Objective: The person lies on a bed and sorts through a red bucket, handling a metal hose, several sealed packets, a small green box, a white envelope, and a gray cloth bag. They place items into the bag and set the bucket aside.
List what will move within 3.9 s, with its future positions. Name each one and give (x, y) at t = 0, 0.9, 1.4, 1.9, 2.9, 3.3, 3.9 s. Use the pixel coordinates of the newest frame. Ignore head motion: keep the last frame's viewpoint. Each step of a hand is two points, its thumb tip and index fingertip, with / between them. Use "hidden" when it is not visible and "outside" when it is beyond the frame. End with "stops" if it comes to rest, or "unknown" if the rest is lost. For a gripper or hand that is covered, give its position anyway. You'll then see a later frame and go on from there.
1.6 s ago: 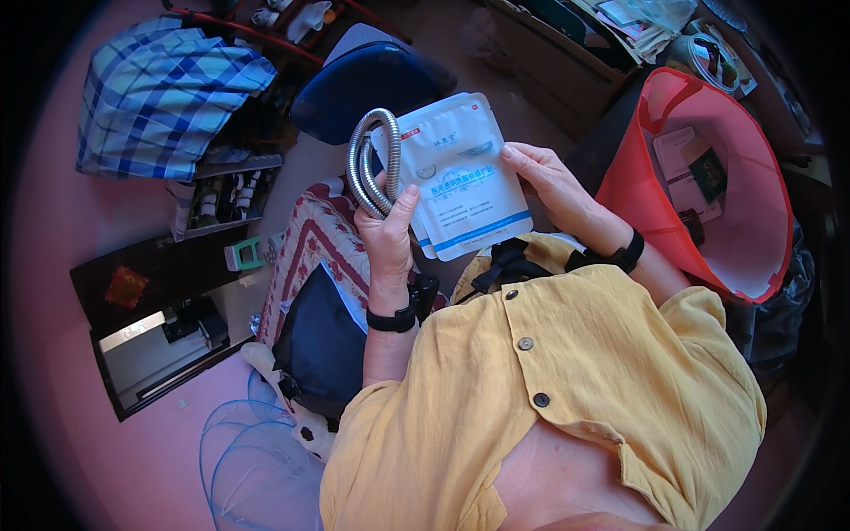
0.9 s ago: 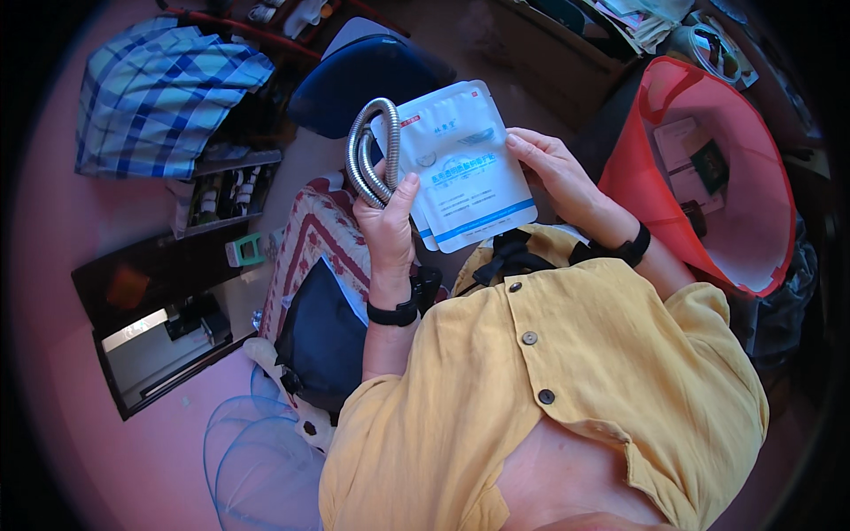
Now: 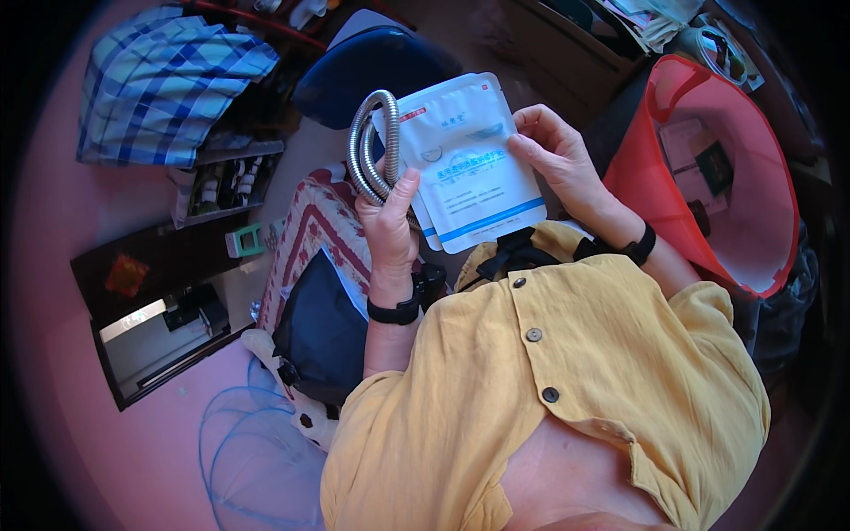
coiled metal hose: (371, 143) (363, 145) (343, 153) (344, 153) (433, 121) (412, 146) (364, 104)
white and blue sealed packet: (471, 162) (481, 156) (507, 130) (486, 139) (517, 156) (534, 116) (486, 131)
white and blue sealed packet: (417, 179) (419, 171) (414, 162) (408, 165) hidden hidden hidden
left hand: (411, 174)/(400, 150) (401, 171)/(393, 151) (382, 173)/(371, 153) (381, 175)/(368, 153) (464, 148)/(466, 130) (416, 129)/(426, 123) (361, 88)/(370, 104)
right hand: (514, 137)/(503, 129) (516, 129)/(504, 126) (541, 110)/(529, 107) (530, 112)/(510, 108) (539, 137)/(527, 132) (560, 104)/(553, 101) (513, 125)/(509, 116)

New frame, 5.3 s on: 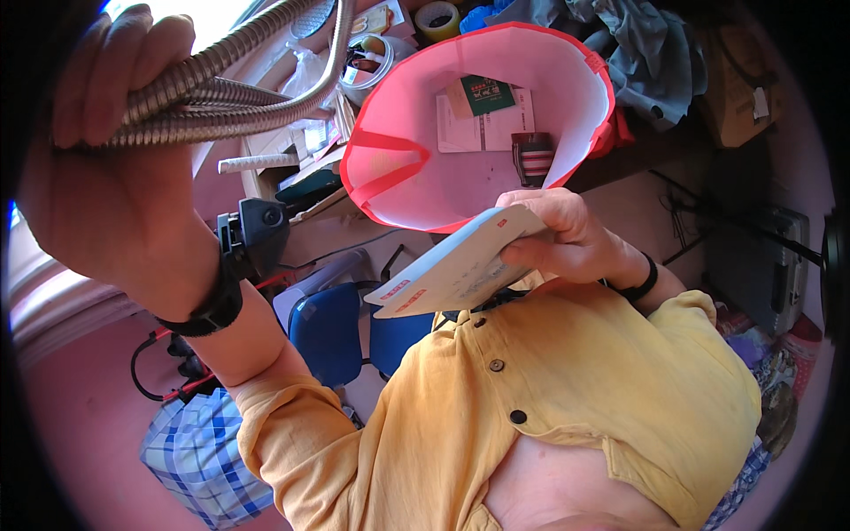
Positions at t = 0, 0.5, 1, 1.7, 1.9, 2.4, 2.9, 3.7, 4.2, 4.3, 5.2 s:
coiled metal hose: (219, 93) (378, 97) (471, 113) (471, 113) (471, 113) (471, 113) hidden hidden hidden hidden hidden
white and blue sealed packet: (458, 263) (476, 251) (492, 203) (458, 208) (469, 218) (484, 210) (554, 163) (483, 356) (425, 440) (417, 435) (395, 506)
gray cloth bag: (631, 53) (631, 53) (631, 53) (631, 53) (631, 53) (602, 26) (695, 25) (503, 308) (409, 402) (405, 414) (374, 397)
right hand: (508, 258)/(484, 240) (524, 250)/(503, 224) (529, 202)/(504, 180) (487, 179)/(466, 158) (546, 173)/(514, 164) (623, 22)/outside unknown

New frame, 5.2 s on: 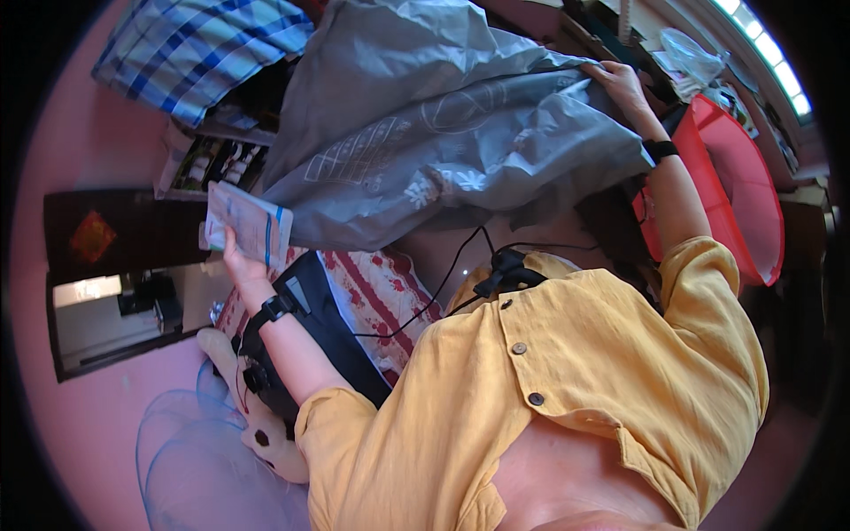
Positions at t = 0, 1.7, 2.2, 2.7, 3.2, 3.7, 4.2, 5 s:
white and blue sealed packet: (247, 226) (309, 161) (379, 239) (340, 227) (352, 237) (409, 194) (431, 147) (466, 118)
gray cloth bag: (438, 133) (435, 147) (470, 172) (464, 141) (461, 133) (456, 149) (525, 146) (570, 167)
left hand: (226, 224)/(236, 212) (277, 147)/(289, 138) (360, 222)/(365, 213) (310, 222)/(313, 208) (301, 238)/(313, 214) (376, 188)/(390, 172) (398, 144)/(405, 131) (440, 106)/(446, 100)
right hand: (584, 65)/(587, 71) (479, 90)/(484, 93) (568, 189)/(556, 187) (573, 66)/(560, 70) (580, 82)/(565, 89) (459, 206)/(457, 181) (537, 116)/(528, 108) (555, 143)/(536, 124)

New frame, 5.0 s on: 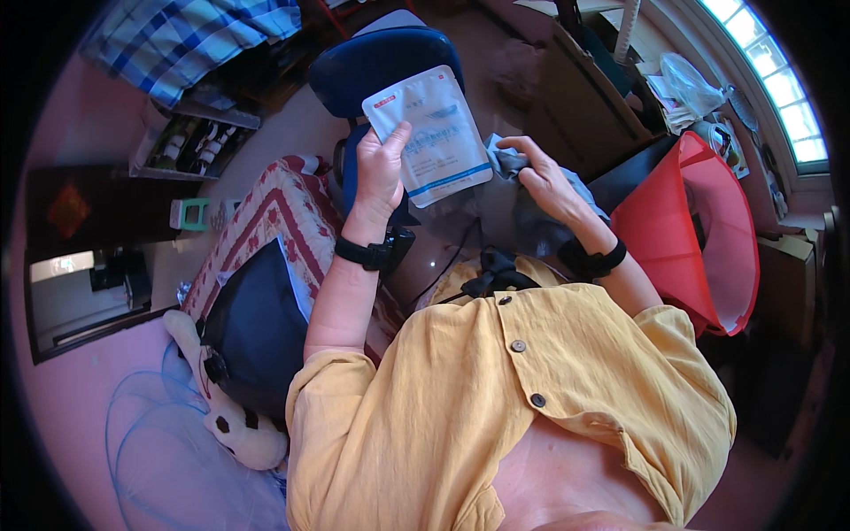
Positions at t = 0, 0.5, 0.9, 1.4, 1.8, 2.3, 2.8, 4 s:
white and blue sealed packet: (428, 135) (440, 110) (489, 109) (582, 67) (662, 64) (708, 104) (720, 148) (729, 146)
gray cloth bag: (531, 199) (505, 197) (497, 193) (550, 158) (595, 141) (618, 135) (632, 131) (642, 198)
left hand: (401, 122)/(409, 114) (438, 110)/(450, 100) (480, 117)/(494, 115) (552, 64)/(558, 66) (639, 51)/(638, 52) (696, 93)/(695, 93) (711, 142)/(707, 123) (617, 178)/(643, 201)
right hand: (521, 169)/(504, 146) (475, 155)/(469, 147) (510, 145)/(506, 137) (590, 137)/(580, 140) (615, 143)/(608, 147) (636, 155)/(628, 159) (644, 153)/(638, 156) (726, 247)/(726, 244)

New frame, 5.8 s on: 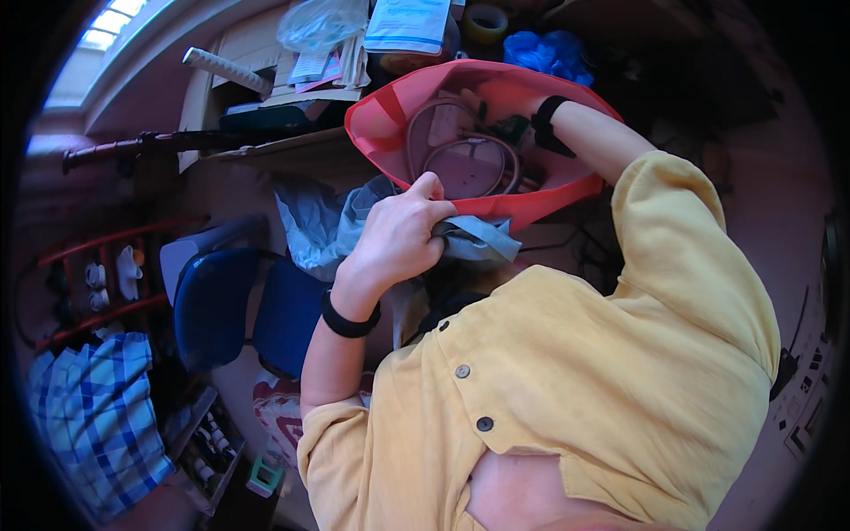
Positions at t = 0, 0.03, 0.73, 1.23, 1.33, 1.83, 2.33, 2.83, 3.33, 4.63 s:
gray cloth bag: (359, 226) (359, 226) (344, 263) (307, 334) (314, 340) (353, 364) (396, 388) (400, 400) (393, 417) (383, 435)
green and gold packet: (507, 126) (509, 127) (440, 127) (297, 230) (290, 253) (311, 303) (361, 366) (356, 374) (343, 392) (330, 405)
white printed papers: (454, 130) (456, 130) (361, 159) (271, 268) (276, 283) (299, 325) (330, 360) (326, 378) (319, 394) (311, 402)
left hand: (426, 237)/(448, 218) (426, 235)/(448, 217) (312, 266)/(333, 255) (254, 343)/(276, 288) (271, 337)/(277, 298) (303, 361)/(297, 327) (349, 383)/(338, 358) (351, 399)/(331, 374) (346, 410)/(333, 392) (336, 425)/(318, 404)
right hand: (487, 117)/(477, 105) (491, 116)/(481, 104) (456, 117)/(432, 83) (289, 203)/(283, 205) (279, 231)/(274, 232) (301, 285)/(293, 283) (370, 373)/(347, 353) (362, 375)/(342, 363) (347, 394)/(324, 380) (354, 403)/(344, 394)

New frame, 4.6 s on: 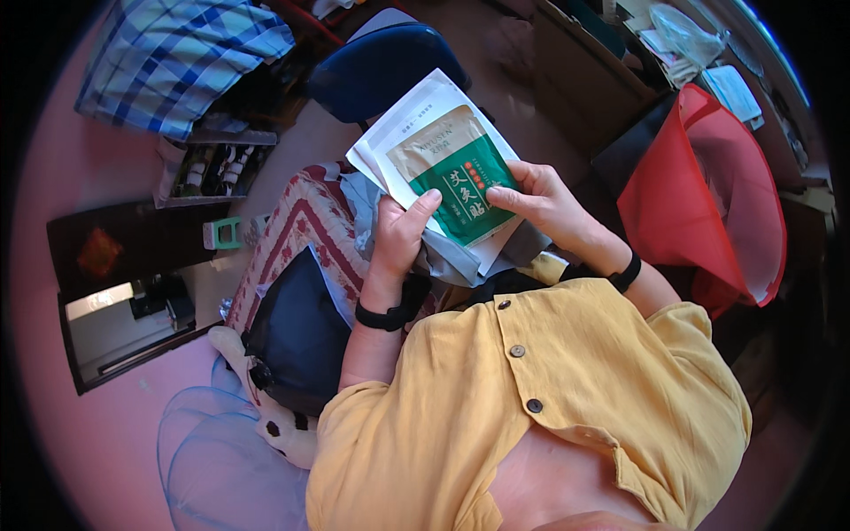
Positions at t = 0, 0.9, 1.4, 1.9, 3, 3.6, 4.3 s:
gray cloth bag: (445, 255) (447, 254) (451, 256) (447, 255) (450, 251) (467, 256) (488, 242)
green and gold packet: (457, 175) (460, 173) (458, 172) (454, 170) (450, 167) (493, 131) (489, 151)
white printed papers: (432, 162) (435, 160) (433, 162) (430, 159) (430, 162) (444, 184) (474, 169)
left hand: (434, 194)/(438, 168) (436, 191)/(440, 165) (433, 187)/(437, 163) (430, 187)/(434, 158) (427, 182)/(435, 161) (417, 182)/(435, 169) (445, 164)/(457, 154)
right hand: (490, 191)/(476, 184) (498, 192)/(479, 183) (501, 193)/(482, 182) (508, 178)/(485, 173) (508, 212)/(467, 159) (537, 134)/(521, 141) (535, 150)/(519, 160)

